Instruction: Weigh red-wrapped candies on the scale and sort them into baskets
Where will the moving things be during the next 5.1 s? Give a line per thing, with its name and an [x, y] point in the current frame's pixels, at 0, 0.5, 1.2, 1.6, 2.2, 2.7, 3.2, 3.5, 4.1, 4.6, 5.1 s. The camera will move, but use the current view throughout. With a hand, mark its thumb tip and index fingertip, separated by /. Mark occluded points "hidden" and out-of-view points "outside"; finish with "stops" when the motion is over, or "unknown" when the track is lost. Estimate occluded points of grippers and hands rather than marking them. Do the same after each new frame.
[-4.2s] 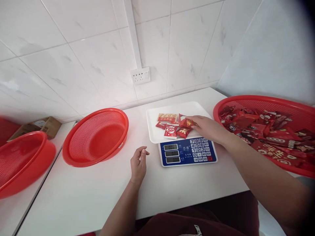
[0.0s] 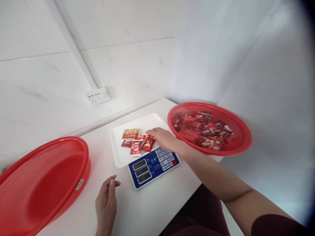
red perforated basket: [42, 184] [42, 184] [42, 184] [42, 184] [42, 184] [42, 184] [42, 184] [42, 184] [42, 184] [42, 184] [53, 191]
pinkish-red candy packet: hidden hidden [208, 115] [164, 128] [157, 141] [157, 141] [156, 141] [156, 135] [147, 135] stops
red and white candy packet: [135, 147] [135, 147] [135, 147] [135, 147] [135, 147] [135, 147] [135, 147] [135, 147] [135, 147] [138, 151] [76, 187]
gold and red candy packet: [131, 134] [131, 134] [131, 134] [131, 134] [131, 134] [131, 134] [131, 134] [131, 134] [131, 134] [131, 134] [121, 137]
left hand: [114, 180]/[116, 177] [116, 180]/[116, 176] [117, 179]/[117, 176] [116, 179]/[118, 176] [114, 180]/[118, 177] [114, 179]/[118, 177] [113, 180]/[117, 178] [113, 180]/[118, 178] [98, 186]/[99, 179] [87, 193]/[82, 185] [97, 200]/[93, 188]
right hand: [155, 136]/[146, 133] [204, 119]/[199, 117] [211, 113]/[211, 114] [168, 123]/[165, 122] [178, 143]/[176, 139] [171, 150]/[168, 145] [157, 145]/[154, 137] [155, 137]/[154, 130] [146, 149]/[141, 140] [141, 153]/[135, 156] [115, 154]/[114, 135]

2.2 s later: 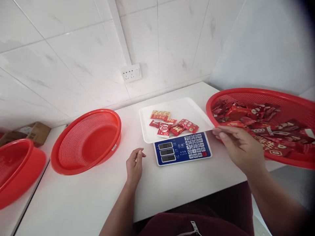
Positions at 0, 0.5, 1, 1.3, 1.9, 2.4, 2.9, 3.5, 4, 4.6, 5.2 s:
red perforated basket: [87, 141] [87, 141] [87, 141] [87, 141] [87, 141] [87, 141] [97, 145] [95, 148] [93, 147] [93, 147] [94, 144]
pinkish-red candy packet: [188, 125] [188, 125] [187, 126] [188, 120] [179, 117] [179, 117] [179, 117] [179, 117] [175, 131] [154, 133] [93, 138]
red and white candy packet: [164, 129] [164, 129] [164, 129] [164, 129] [164, 129] [165, 132] [109, 148] [109, 148] [109, 148] [109, 148] hidden
gold and red candy packet: [160, 115] [160, 115] [160, 115] [160, 115] [160, 115] [160, 115] [151, 116] [135, 116] [91, 157] stops
small dark red candy: [155, 123] [155, 123] [155, 123] [155, 123] [155, 123] [155, 123] [151, 124] [134, 108] hidden hidden hidden
small orange-red candy: [171, 121] [171, 121] [171, 121] [171, 121] [171, 121] [171, 121] hidden hidden [166, 122] [163, 119] [132, 128]
left hand: [140, 151]/[143, 150] [140, 150]/[143, 150] [140, 151]/[142, 150] [140, 151]/[143, 150] [128, 152]/[128, 146] [119, 155]/[115, 148] [126, 162]/[124, 152] [127, 162]/[125, 152] [127, 161]/[125, 151] [128, 161]/[125, 150] [124, 157]/[120, 148]
right hand: [219, 132]/[216, 127] [205, 138]/[202, 132] [187, 130]/[185, 121] [187, 121]/[185, 114] [175, 131]/[171, 122] [169, 134]/[162, 135] [143, 130]/[142, 113] [134, 111]/[131, 109] [166, 126]/[166, 115] [165, 117]/[165, 118] [112, 137]/[112, 119]

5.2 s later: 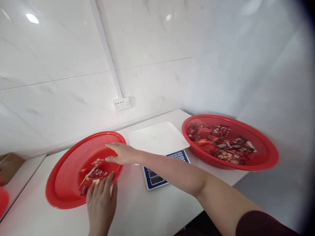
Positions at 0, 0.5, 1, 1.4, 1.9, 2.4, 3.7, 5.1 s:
red perforated basket: [86, 169] [83, 159] [78, 160] [78, 160] [78, 160] hidden hidden hidden
small orange-red candy: [124, 149] [79, 164] [79, 164] [79, 164] [79, 164] hidden hidden hidden
square red packet with gold emblem: hidden hidden [203, 126] [201, 120] [174, 125] [157, 138] stops
left hand: [114, 182]/[111, 173] [115, 158]/[108, 151] [149, 160]/[145, 150] [140, 168]/[140, 162] [137, 169]/[137, 165] [137, 168]/[138, 164] [134, 168]/[135, 165] [133, 167]/[135, 164]
right hand: [104, 160]/[105, 144] [210, 135]/[206, 127] [203, 128]/[204, 128] [200, 123]/[203, 123] [187, 120]/[184, 115] [190, 142]/[185, 133] [187, 140]/[182, 132] [177, 130]/[175, 128]

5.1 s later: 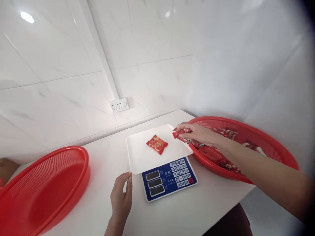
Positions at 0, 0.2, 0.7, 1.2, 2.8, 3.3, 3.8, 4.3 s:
small red and white candy: [179, 133] [160, 147] [164, 149] [155, 159] stops
dark red candy with gray picture: hidden hidden hidden hidden hidden hidden [184, 140] [161, 152]
right hand: [178, 136]/[176, 133] [160, 150]/[154, 145] [166, 154]/[156, 148] [181, 147]/[176, 140] unknown

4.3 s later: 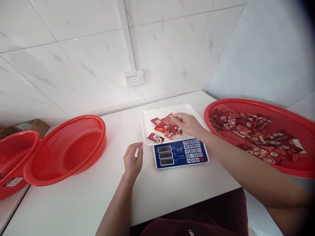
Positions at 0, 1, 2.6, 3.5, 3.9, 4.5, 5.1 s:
red perforated basket: [66, 149] [66, 149] [66, 149] [66, 149] [66, 149] [66, 149] [75, 148]
dark red packet with white label: [156, 138] [156, 138] [156, 138] [156, 138] [163, 135] stops
small red and white candy: [169, 134] [169, 134] [225, 137] hidden hidden hidden hidden
left hand: [141, 146]/[143, 144] [140, 146]/[143, 144] [141, 146]/[144, 144] [152, 150]/[151, 142] [163, 148]/[161, 137] [113, 144]/[102, 137] [106, 149]/[100, 144]
right hand: [171, 119]/[168, 120] [238, 139]/[233, 133] [224, 139]/[225, 129] [238, 135]/[241, 124] [236, 136]/[236, 126] stops

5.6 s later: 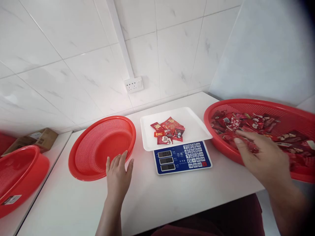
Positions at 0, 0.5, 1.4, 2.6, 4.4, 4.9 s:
red perforated basket: [102, 147] [101, 150] [97, 152] [96, 153] [93, 144] [93, 144]
square red packet with gold emblem: [172, 125] [170, 124] [147, 117] [105, 145] stops
left hand: [131, 160]/[128, 152] [132, 164]/[132, 157] [132, 166]/[132, 160] [132, 166]/[134, 160] [133, 157]/[131, 149] [152, 148]/[153, 140]
right hand: [236, 140]/[232, 132] [173, 126]/[174, 119] [149, 111]/[148, 109] [144, 120]/[148, 124] [266, 146]/[255, 133] unknown

